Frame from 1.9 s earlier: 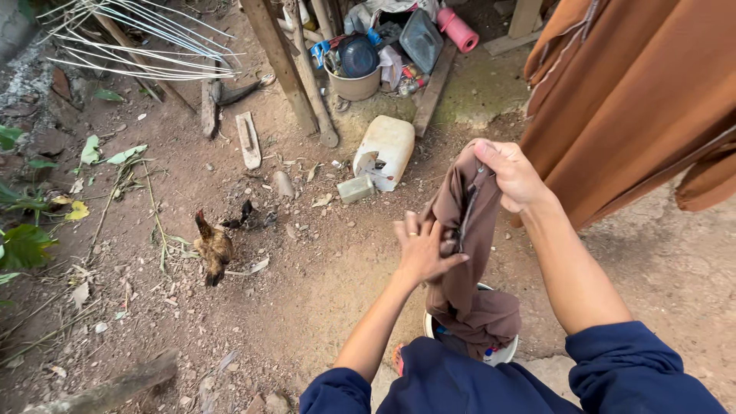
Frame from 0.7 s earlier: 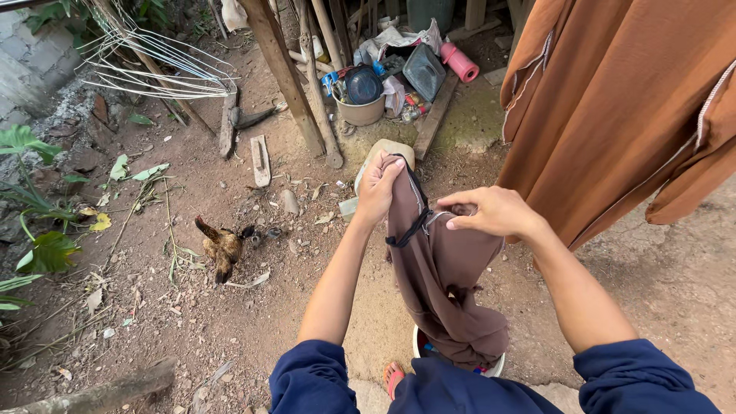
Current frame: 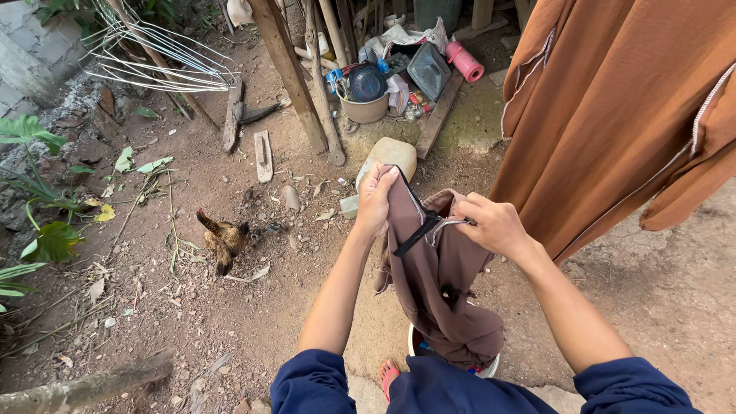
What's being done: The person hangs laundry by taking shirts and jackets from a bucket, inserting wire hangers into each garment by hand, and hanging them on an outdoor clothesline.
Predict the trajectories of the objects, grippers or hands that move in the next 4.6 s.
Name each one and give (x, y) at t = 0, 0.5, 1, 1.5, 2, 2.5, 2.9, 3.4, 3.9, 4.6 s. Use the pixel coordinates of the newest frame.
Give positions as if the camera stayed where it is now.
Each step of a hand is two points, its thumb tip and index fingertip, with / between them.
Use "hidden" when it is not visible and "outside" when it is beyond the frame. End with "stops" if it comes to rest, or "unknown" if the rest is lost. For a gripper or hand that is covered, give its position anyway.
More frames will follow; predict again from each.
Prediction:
brown shirt with black zipper: (440, 270) (437, 288) (438, 294) (441, 290) (442, 294) (443, 295) (446, 301) (449, 308) (451, 311) (451, 329)
left hand: (393, 171)/(394, 175) (428, 235)/(432, 243) (434, 237)/(444, 227) (429, 218)/(435, 220) (421, 208)/(430, 212) (428, 213)/(437, 217) (440, 225)/(449, 224) (436, 254)/(443, 254) (435, 266)/(431, 256) (436, 294)/(438, 276)
right hand: (457, 225)/(462, 217) (462, 230)/(465, 228) (464, 235)/(470, 236) (453, 246)/(466, 234) (462, 237)/(460, 227) (444, 248)/(454, 246) (448, 237)/(441, 231) (455, 261)/(447, 250) (458, 264)/(459, 256) (452, 296)/(451, 283)

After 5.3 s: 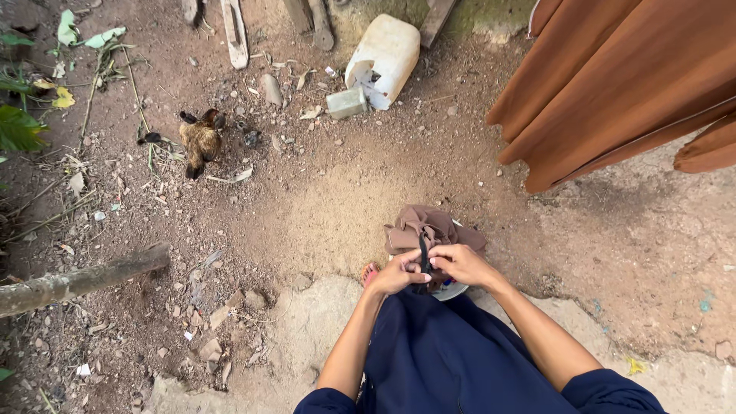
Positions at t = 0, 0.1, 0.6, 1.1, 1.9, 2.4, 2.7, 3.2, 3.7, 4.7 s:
brown shirt with black zipper: (431, 236) (432, 236) (432, 240) (431, 237) (429, 239) (424, 239) (430, 240) (428, 245) (430, 246) (344, 198)
left hand: (429, 279)/(434, 258) (431, 286)/(435, 268) (433, 306)/(438, 289) (426, 304)/(437, 280) (414, 308)/(409, 307) (403, 276)/(405, 276) (397, 248)/(402, 248) (371, 224)/(355, 219) (406, 193)/(411, 187) (256, 119)/(265, 118)
right hand: (434, 260)/(429, 258) (435, 268)/(431, 269) (440, 286)/(443, 299) (432, 285)/(433, 292) (451, 250)/(451, 255) (467, 239)/(464, 239) (441, 258)/(433, 241) (435, 242)/(442, 237) (448, 190)/(440, 181) (295, 116)/(290, 107)

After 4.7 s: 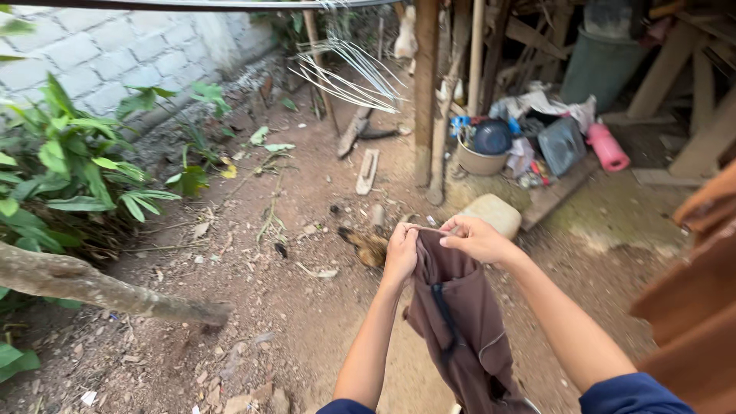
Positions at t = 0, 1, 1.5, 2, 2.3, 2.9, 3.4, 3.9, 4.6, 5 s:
brown shirt with black zipper: (460, 322) (389, 233) (417, 271) (488, 354) (515, 360) (617, 330) (637, 388) (645, 407) (650, 400) (652, 390)
wire hanger: hidden (388, 74) (412, 91) (538, 305) (566, 334) (680, 333) (692, 356) (681, 383) (728, 353) outside
left hand: (415, 228)/(419, 229) (387, 182)/(390, 184) (422, 197)/(423, 200) (479, 238)/(480, 234) (515, 256)/(517, 252) (561, 317)/(570, 284) (609, 403)/(618, 355) outside/(624, 392) (605, 330)/(584, 292) (587, 268)/(588, 265)
right hand: (446, 237)/(443, 229) (409, 60)/(409, 60) (445, 137)/(461, 127) (547, 294)/(541, 294) (578, 334)/(570, 335) (719, 323)/(708, 340) outside/(731, 322) outside/(728, 342) (731, 351)/(714, 354) outside

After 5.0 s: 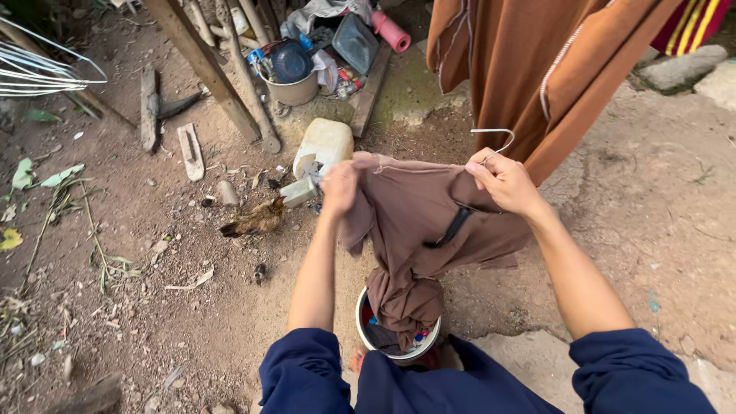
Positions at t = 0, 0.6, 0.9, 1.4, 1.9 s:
brown shirt with black zipper: (420, 230) (405, 230) (397, 213) (460, 126) outside
wire hanger: (466, 173) (426, 167) (430, 146) outside outside
left hand: (355, 166)/(359, 163) (371, 172)/(366, 155) (381, 151)/(378, 160) outside/(439, 4) outside
right hand: (471, 169)/(472, 174) (424, 160)/(428, 163) (436, 140)/(436, 145) outside outside

